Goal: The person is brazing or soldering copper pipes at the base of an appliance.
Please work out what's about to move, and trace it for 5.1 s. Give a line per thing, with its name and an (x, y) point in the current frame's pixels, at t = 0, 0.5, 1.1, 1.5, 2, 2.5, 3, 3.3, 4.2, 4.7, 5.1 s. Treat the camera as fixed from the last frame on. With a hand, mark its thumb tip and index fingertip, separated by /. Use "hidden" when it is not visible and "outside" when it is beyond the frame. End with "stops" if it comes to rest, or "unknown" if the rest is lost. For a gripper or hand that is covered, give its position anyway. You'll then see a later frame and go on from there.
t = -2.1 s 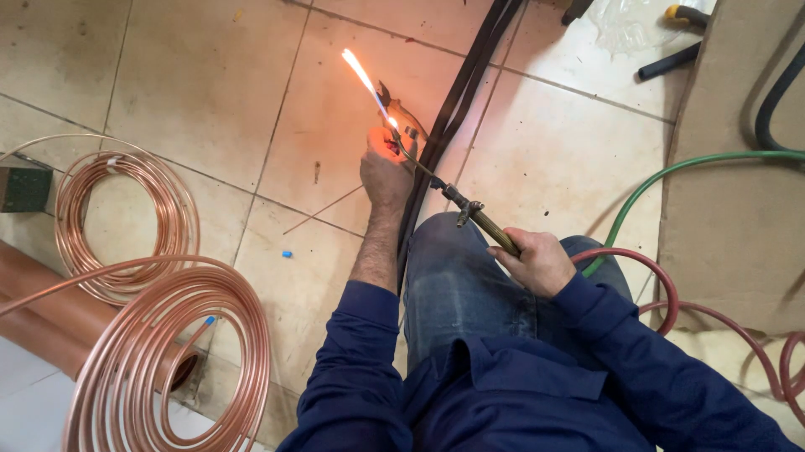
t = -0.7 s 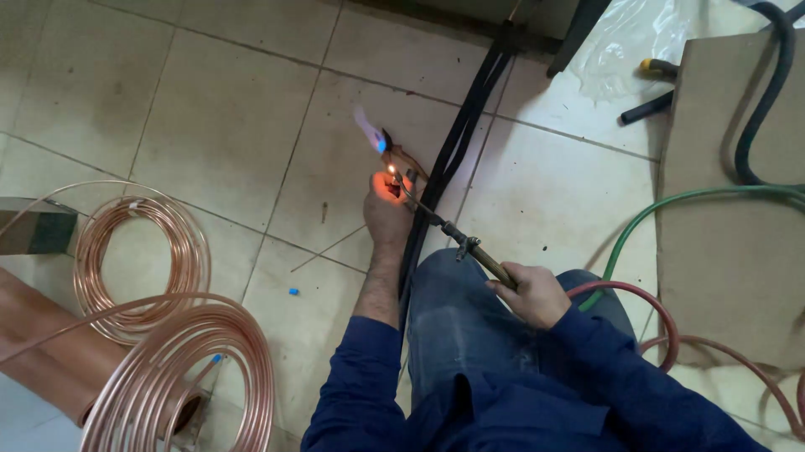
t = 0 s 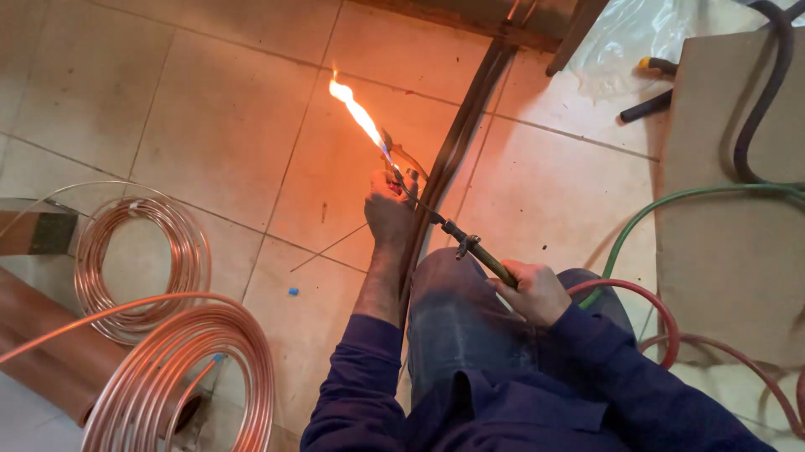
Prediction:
purple lighter: (394, 187) (367, 199) hidden hidden hidden (386, 187) (396, 188) (399, 187) hidden hidden hidden
left hand: (412, 174)/(397, 184) (385, 192)/(368, 194) (470, 241)/(478, 239) (472, 243)/(479, 245) (461, 232)/(453, 218) (403, 174)/(390, 177) (412, 179)/(399, 186) (419, 171)/(402, 186) (482, 244)/(486, 239) stops

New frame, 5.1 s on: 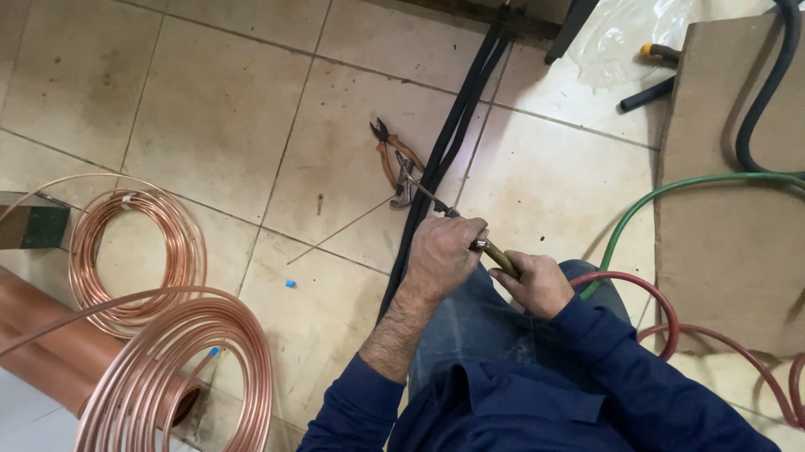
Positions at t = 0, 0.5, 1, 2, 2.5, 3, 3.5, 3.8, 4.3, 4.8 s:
brass gas torch with hoses: (475, 240) (474, 233) (475, 233) (479, 239) (480, 241) (485, 239) (540, 160) (536, 89) (539, 54) (528, 56)
purple lighter: hidden (379, 182) (397, 172) hidden hidden hidden (371, 252) (353, 261) (331, 246) (327, 256)
thin copper brazing rod: (345, 227) (345, 227) (345, 227) (345, 227) (345, 227) (345, 227) (345, 227) (345, 227) (345, 227) (324, 245)
left hand: (483, 237)/(486, 226) (388, 166)/(385, 177) (415, 167)/(402, 170) (485, 236)/(485, 229) (486, 237)/(491, 227) (494, 245)/(490, 218) (391, 256)/(380, 247) (361, 264)/(357, 262) (350, 249)/(331, 245) (358, 241)/(358, 243)
right hand: (493, 277)/(504, 270) (496, 279)/(505, 270) (497, 278)/(506, 274) (496, 276)/(508, 273) (498, 277)/(508, 269) (498, 278)/(511, 279) (539, 209)/(542, 226) (531, 146)/(538, 149) (529, 109)/(539, 116) (523, 108)/(536, 123)

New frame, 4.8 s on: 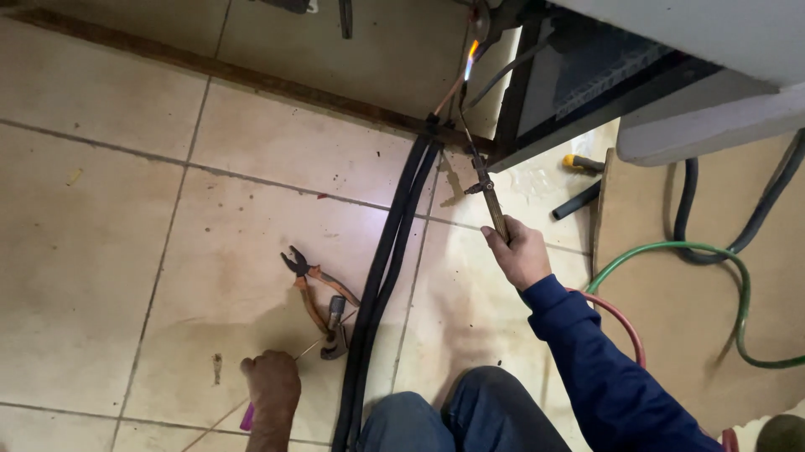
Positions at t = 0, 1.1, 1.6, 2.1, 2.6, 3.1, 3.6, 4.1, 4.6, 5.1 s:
thin copper brazing rod: (249, 399) (274, 375) (256, 376) (212, 351) (145, 312) (257, 264) (350, 172) (332, 157) stops
left hand: (281, 371)/(280, 373) (260, 391)/(259, 385) (235, 407)/(239, 389) (210, 401)/(214, 398) (107, 366)/(132, 365) (252, 279)/(243, 260) (334, 174)/(346, 161) (325, 153)/(338, 141) (334, 142)/(343, 130) (338, 144)/(347, 133)
right hand: (486, 231)/(497, 243) (489, 226)/(500, 236) (489, 224)/(502, 238) (490, 222)/(502, 236) (491, 219)/(504, 231) (492, 222)/(505, 233) (484, 221)/(502, 230) (482, 221)/(500, 231) (488, 221)/(498, 233) (493, 225)/(497, 226)

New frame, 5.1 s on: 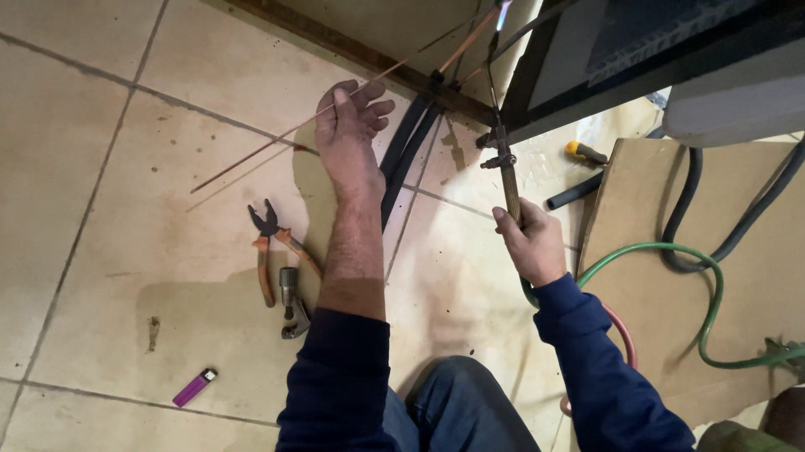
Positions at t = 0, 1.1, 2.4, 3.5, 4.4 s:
brass gas torch with hoses: (503, 158) (503, 150) (499, 143) (501, 141) (508, 144)
thin copper brazing rod: (332, 105) (343, 109) (343, 109) (346, 114) (346, 123)
left hand: (340, 97)/(352, 85) (353, 100)/(365, 82) (347, 96)/(360, 86) (347, 102)/(359, 90) (348, 113)/(359, 94)
right hand: (500, 213)/(502, 215) (497, 210)/(498, 199) (494, 199)/(511, 187) (497, 200)/(515, 185) (504, 200)/(509, 203)

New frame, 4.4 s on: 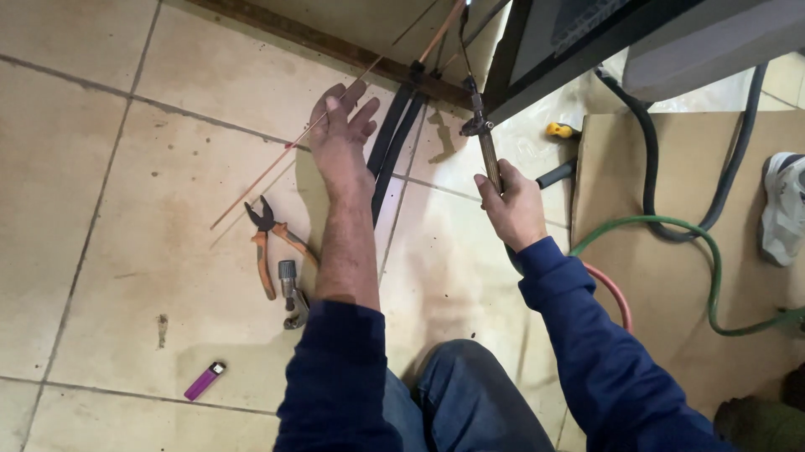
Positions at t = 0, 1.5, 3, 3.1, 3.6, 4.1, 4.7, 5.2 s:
thin copper brazing rod: (327, 113) (342, 204) stops
left hand: (328, 103)/(337, 86) (331, 214)/(337, 198) (338, 213)/(345, 198) stops

